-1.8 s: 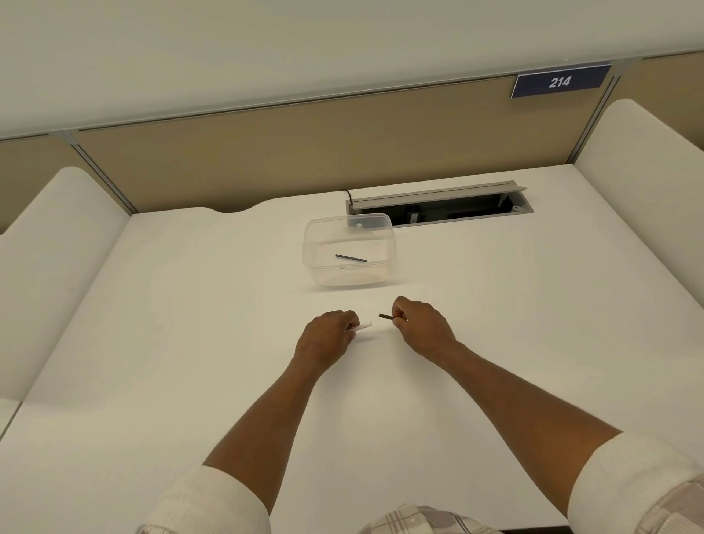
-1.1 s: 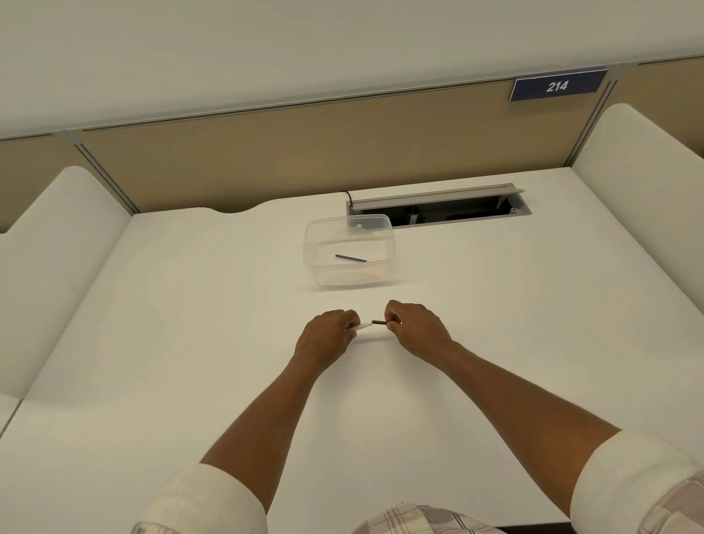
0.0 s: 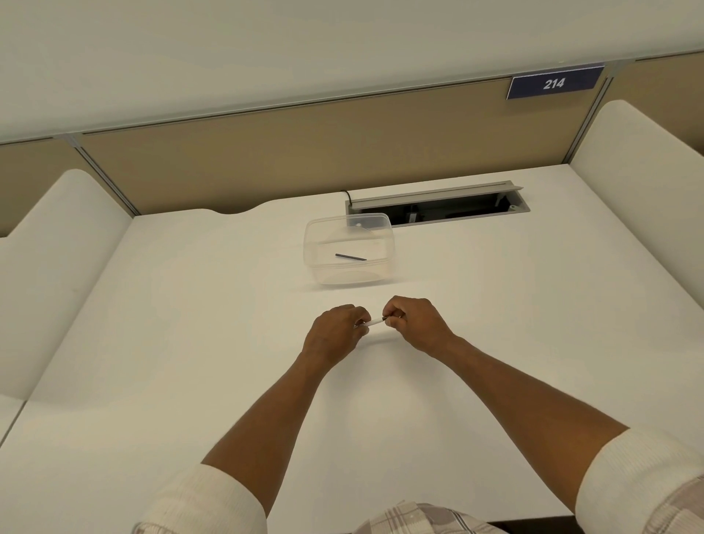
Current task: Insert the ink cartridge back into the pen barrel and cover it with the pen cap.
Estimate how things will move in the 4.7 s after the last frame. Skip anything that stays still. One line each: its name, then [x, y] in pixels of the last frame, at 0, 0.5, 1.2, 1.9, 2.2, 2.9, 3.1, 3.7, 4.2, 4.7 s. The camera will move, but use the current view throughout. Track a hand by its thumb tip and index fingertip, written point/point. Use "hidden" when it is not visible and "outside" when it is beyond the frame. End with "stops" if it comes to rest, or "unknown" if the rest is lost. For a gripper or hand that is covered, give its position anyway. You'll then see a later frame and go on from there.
right hand: [389, 321]/[387, 322] [389, 319]/[384, 320] [390, 317]/[386, 319] [392, 316]/[387, 320] [391, 317]/[386, 320] [400, 321]/[395, 330] [397, 324]/[395, 333] [388, 320]/[395, 332] [383, 320]/[385, 340] [387, 318]/[398, 330]

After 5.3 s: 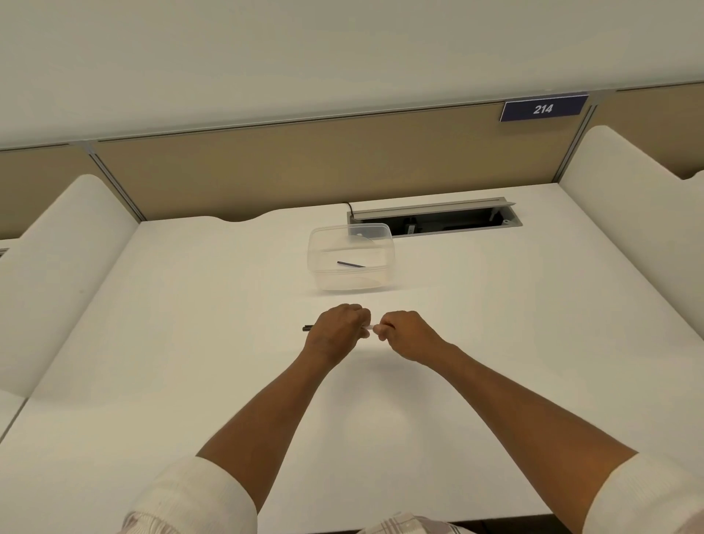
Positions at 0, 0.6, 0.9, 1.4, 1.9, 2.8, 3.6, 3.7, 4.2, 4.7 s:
white pen barrel with black cap: [368, 328] [378, 324] [378, 327] [379, 325] [380, 326] [382, 326] [383, 332] [383, 334] [386, 317] [383, 331]
left hand: [363, 329]/[360, 327] [372, 328]/[366, 323] [374, 328]/[367, 325] [376, 327]/[369, 325] [376, 326]/[371, 325] [373, 328]/[370, 325] [373, 333]/[375, 333] [374, 334]/[376, 335] [369, 320]/[364, 291] [384, 317]/[362, 293]
right hand: [380, 325]/[388, 341] [387, 312]/[391, 341] [384, 319]/[392, 329] [389, 319]/[401, 338] [390, 323]/[400, 333] [393, 320]/[396, 340] [395, 334]/[396, 353] [395, 336]/[394, 350] [404, 337]/[403, 346] [395, 354]/[399, 365]

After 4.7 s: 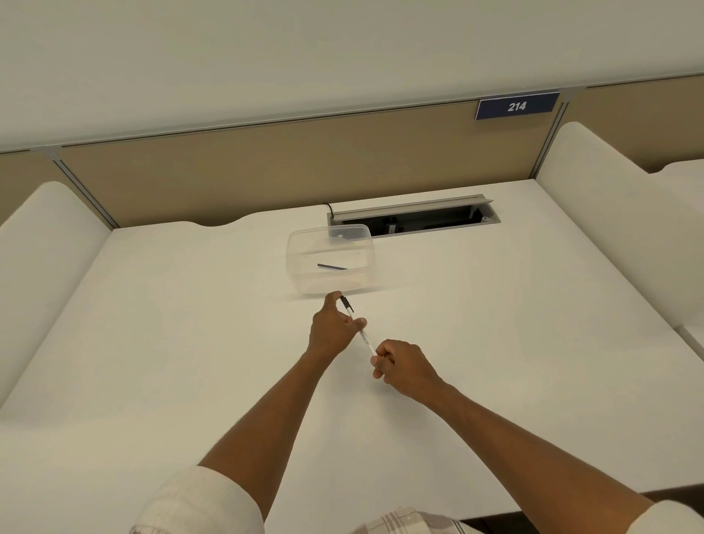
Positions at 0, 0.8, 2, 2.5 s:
left hand: [363, 320]/[341, 296] [372, 325]/[364, 295] [373, 330]/[366, 311] [371, 324]/[364, 321]
right hand: [376, 358]/[379, 368] [367, 356]/[377, 348] [371, 355]/[377, 347] [368, 344]/[382, 349]

